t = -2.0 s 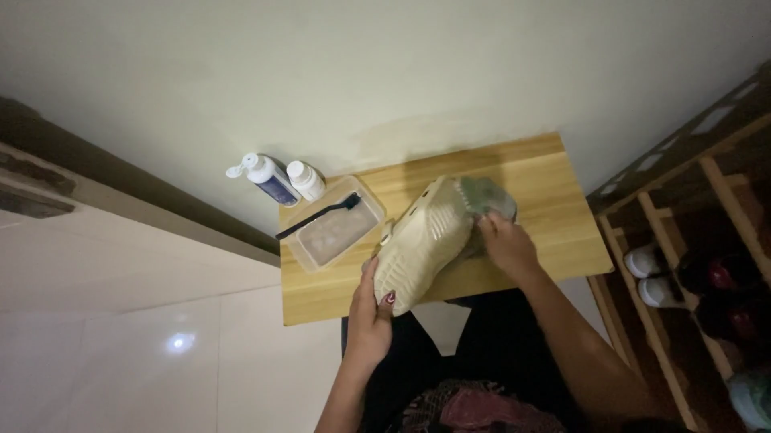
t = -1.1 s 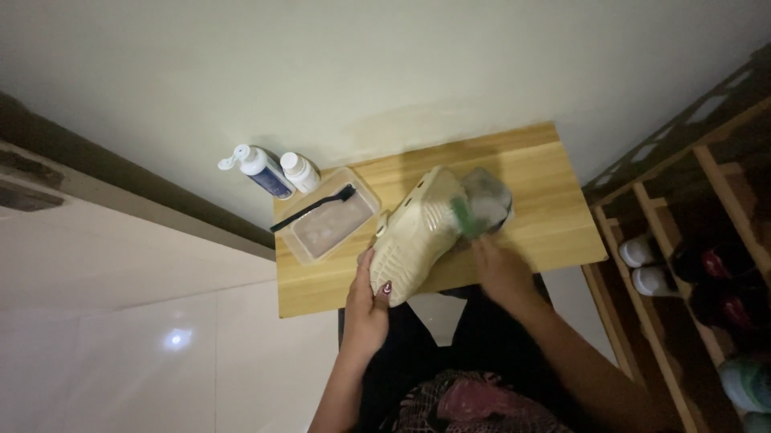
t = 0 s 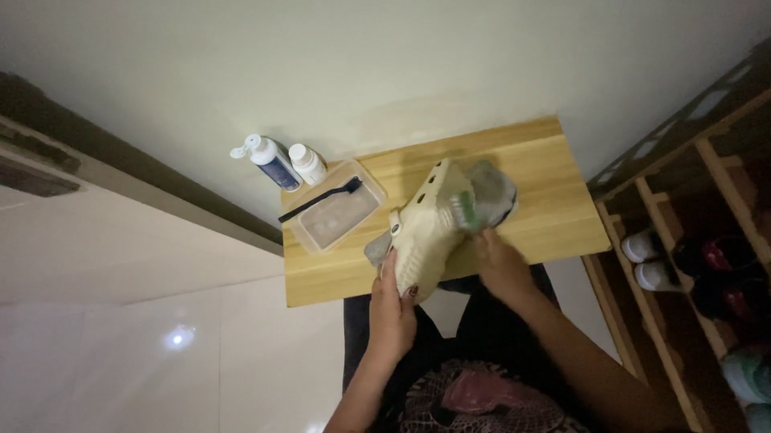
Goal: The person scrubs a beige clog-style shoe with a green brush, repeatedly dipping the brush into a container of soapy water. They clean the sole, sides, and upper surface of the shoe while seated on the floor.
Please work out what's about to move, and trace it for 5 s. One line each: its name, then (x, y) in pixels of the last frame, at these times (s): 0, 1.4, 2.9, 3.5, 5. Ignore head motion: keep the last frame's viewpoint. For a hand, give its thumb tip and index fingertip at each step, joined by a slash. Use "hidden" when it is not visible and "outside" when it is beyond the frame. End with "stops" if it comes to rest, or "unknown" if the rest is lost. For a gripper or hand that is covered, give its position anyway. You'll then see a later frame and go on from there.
beige clog shoe: (426, 231) (448, 245) (447, 244) (441, 238) (433, 232)
green scrub brush: (467, 216) (486, 220) (480, 188) (476, 192) (488, 210)
left hand: (409, 287)/(388, 250) (463, 328)/(443, 280) (456, 327)/(441, 280) (439, 319)/(422, 266) (417, 301)/(402, 246)
right hand: (480, 238)/(479, 246) (494, 239)/(484, 235) (496, 201)/(492, 220) (487, 212)/(487, 232) (498, 224)/(497, 241)

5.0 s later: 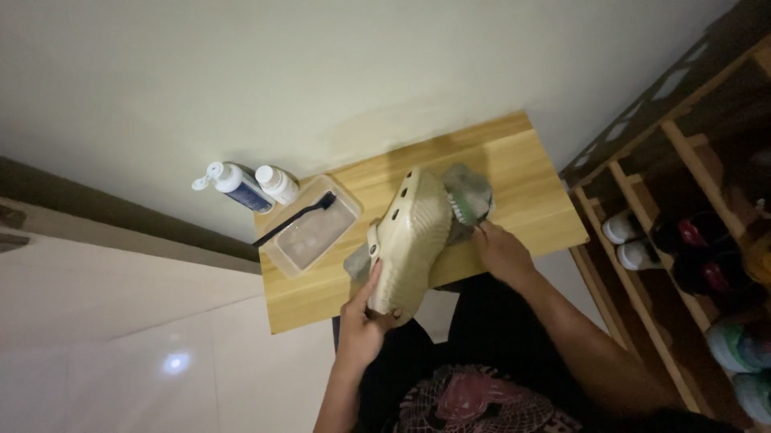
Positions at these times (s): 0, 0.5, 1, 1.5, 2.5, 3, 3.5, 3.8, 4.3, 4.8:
green scrub brush: (464, 213) (461, 217) (459, 221) (453, 214) (441, 191) (442, 186) (458, 195) (461, 203) (448, 217) (446, 212)
right hand: (476, 228)/(476, 244) (470, 233)/(473, 245) (472, 240)/(473, 252) (468, 236)/(471, 252) (457, 207)/(457, 225) (452, 204)/(465, 224) (468, 211)/(476, 229) (469, 225)/(471, 240) (457, 239)/(451, 254) (456, 239)/(465, 249)

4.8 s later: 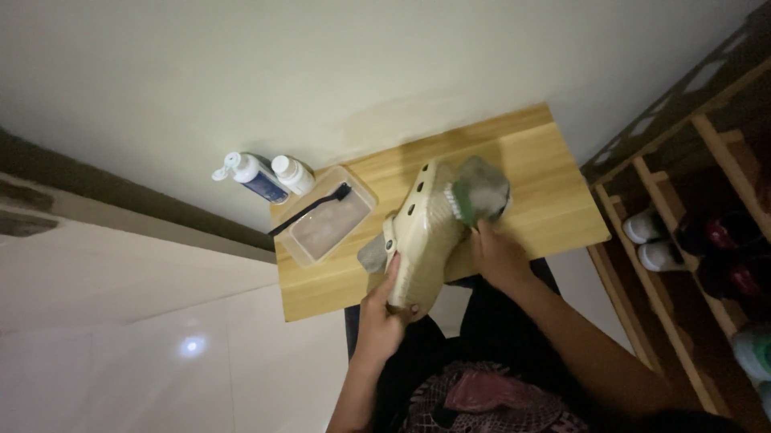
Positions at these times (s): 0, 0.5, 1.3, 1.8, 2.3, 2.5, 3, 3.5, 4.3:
green scrub brush: (463, 207) (445, 230) (461, 225) (442, 247) (445, 241) (470, 220) (455, 234) (434, 254) (452, 240)
left hand: (412, 312)/(397, 253) (412, 311)/(393, 254) (398, 299)/(381, 247) (393, 294)/(376, 240) (393, 295)/(379, 240) (398, 293)/(380, 239) (399, 300)/(383, 243) (392, 302)/(385, 243) (390, 293)/(375, 239)
right hand: (472, 235)/(480, 245) (467, 256)/(477, 257) (481, 256)/(486, 253) (471, 275)/(471, 270) (463, 267)/(466, 267) (484, 245)/(487, 246) (479, 260)/(479, 253) (456, 279)/(459, 281) (468, 262)/(476, 271)

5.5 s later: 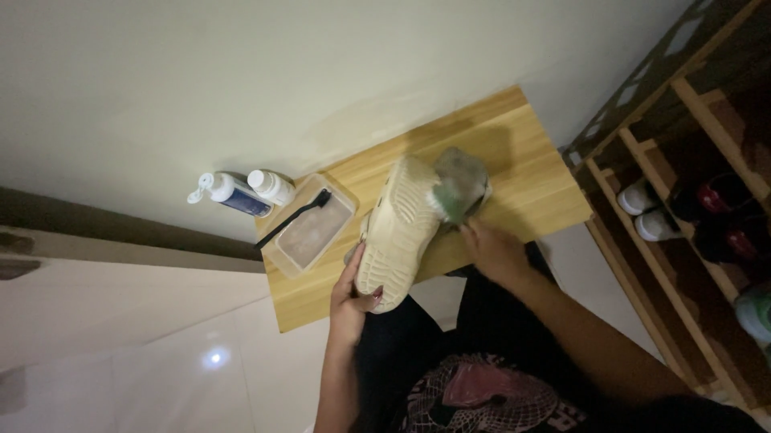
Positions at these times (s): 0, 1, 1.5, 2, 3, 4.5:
beige clog shoe: (398, 233) (397, 230) (398, 231) (398, 233) (397, 233) (378, 243)
green scrub brush: (448, 206) (461, 221) (451, 212) (434, 229) (434, 204) (296, 247)
right hand: (462, 231)/(471, 237) (479, 237)/(485, 241) (469, 236)/(474, 232) (470, 253)/(463, 240) (450, 235)/(458, 224) (310, 243)/(320, 238)

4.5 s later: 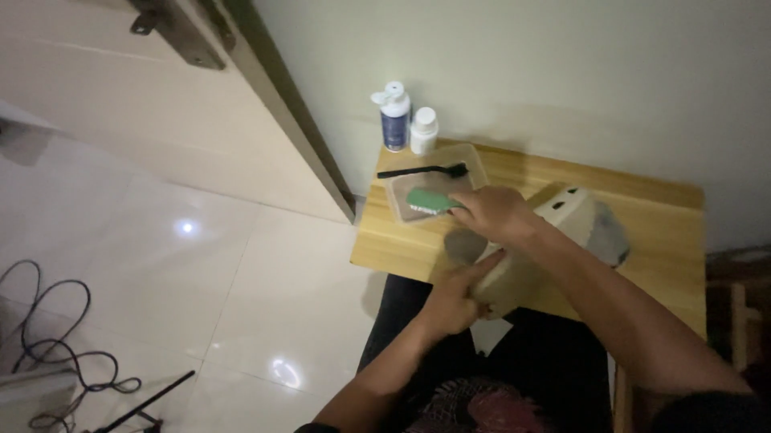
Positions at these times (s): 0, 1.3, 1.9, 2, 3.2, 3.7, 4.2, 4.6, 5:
beige clog shoe: (534, 250) (529, 248) (529, 249) (531, 252) (543, 242) (544, 239) (549, 239) (564, 237) (561, 237)
green scrub brush: (432, 202) (418, 201) (444, 187) (470, 182) (585, 246) (576, 254) (571, 267) (601, 257) (557, 254)
left hand: (488, 309)/(504, 250) (491, 303)/(499, 250) (489, 303)/(502, 249) (490, 302)/(503, 248) (501, 271)/(496, 235) (502, 263)/(496, 225) (498, 257)/(497, 223) (510, 256)/(516, 224) (501, 257)/(509, 226)
right hand: (454, 208)/(456, 207) (444, 189)/(435, 192) (482, 190)/(460, 182) (513, 191)/(493, 182) (600, 275)/(601, 271) (597, 289)/(594, 290) (590, 298)/(589, 312) (607, 297)/(604, 300) (574, 296)/(569, 287)

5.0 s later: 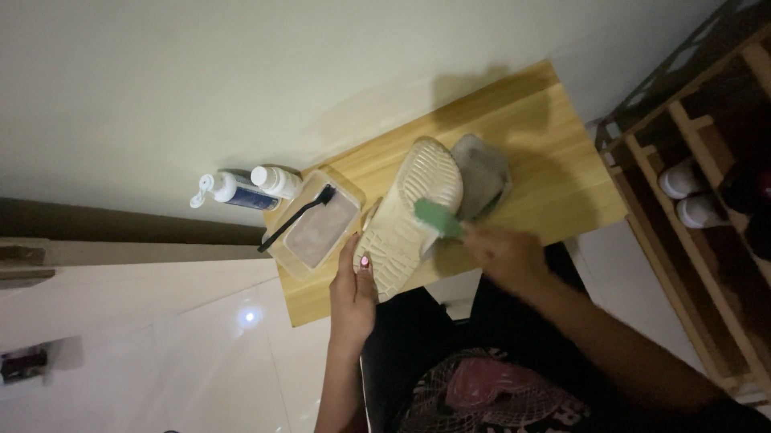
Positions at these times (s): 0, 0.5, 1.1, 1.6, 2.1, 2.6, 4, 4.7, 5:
beige clog shoe: (408, 219) (409, 221) (412, 222) (413, 221) (414, 219) (418, 226) (416, 232) (417, 234) (422, 231)
green scrub brush: (440, 219) (431, 195) (441, 168) (445, 165) (460, 179) (460, 157) (471, 183) (448, 189) (462, 182)
left hand: (361, 274)/(358, 239) (365, 272)/(362, 239) (373, 273)/(366, 236) (376, 269)/(367, 234) (376, 267)/(367, 233) (384, 275)/(375, 239) (388, 276)/(378, 241) (410, 279)/(394, 239) (419, 281)/(401, 239)
right hand: (474, 249)/(468, 241) (451, 212)/(467, 227) (467, 187)/(475, 198) (471, 192)/(466, 186) (487, 205)/(484, 197) (477, 175)/(477, 170) (492, 214)/(496, 222) (476, 216)/(495, 227) (492, 209)/(498, 215)

